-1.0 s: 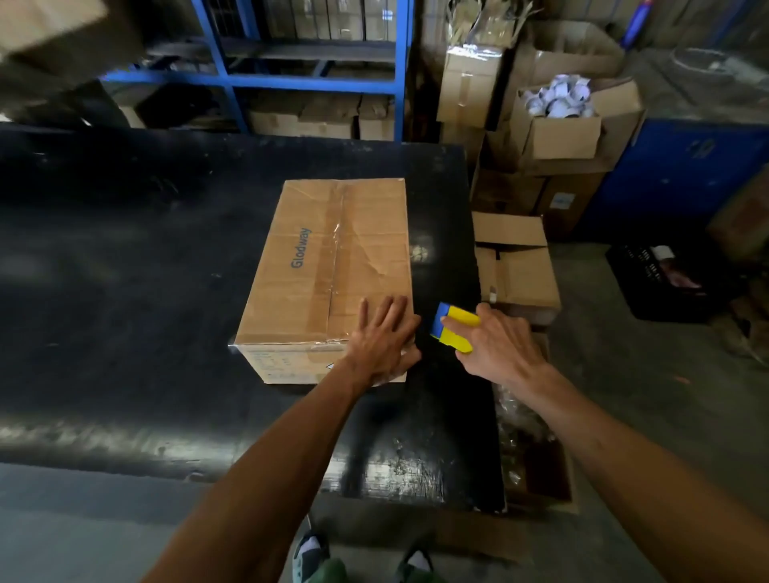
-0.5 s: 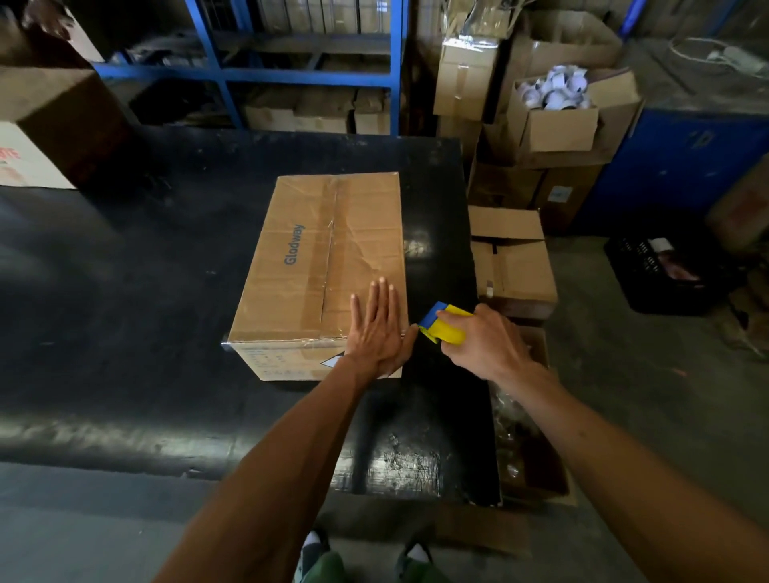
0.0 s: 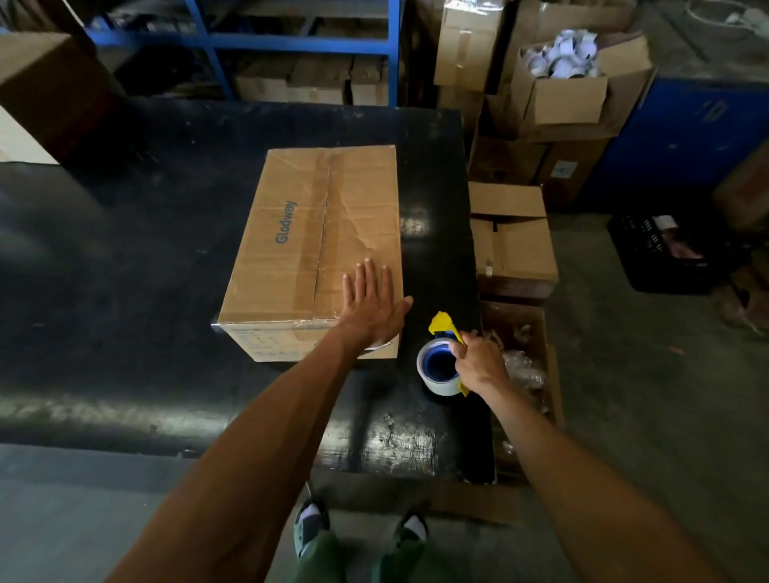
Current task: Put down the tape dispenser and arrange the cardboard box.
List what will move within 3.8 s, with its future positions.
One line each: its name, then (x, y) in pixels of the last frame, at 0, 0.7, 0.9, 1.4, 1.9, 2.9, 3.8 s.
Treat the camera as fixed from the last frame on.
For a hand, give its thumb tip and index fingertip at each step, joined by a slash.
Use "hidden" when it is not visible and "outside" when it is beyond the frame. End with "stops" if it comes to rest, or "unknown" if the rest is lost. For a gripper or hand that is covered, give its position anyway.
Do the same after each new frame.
brown Glodway cardboard box: (318, 248) (318, 248) (307, 247) (262, 238) (258, 240) (265, 228) (269, 223)
left hand: (408, 295)/(383, 265) (411, 300)/(373, 263) (394, 306)/(332, 268) (287, 333)/(267, 266) (172, 326)/(215, 254) (213, 280)/(238, 236) (217, 273)/(240, 229)
right hand: (454, 341)/(456, 338) (446, 328)/(465, 319) (409, 274)/(420, 254) (296, 283)/(301, 262) (270, 275)/(293, 252) (296, 270)/(333, 234) (297, 261)/(337, 227)

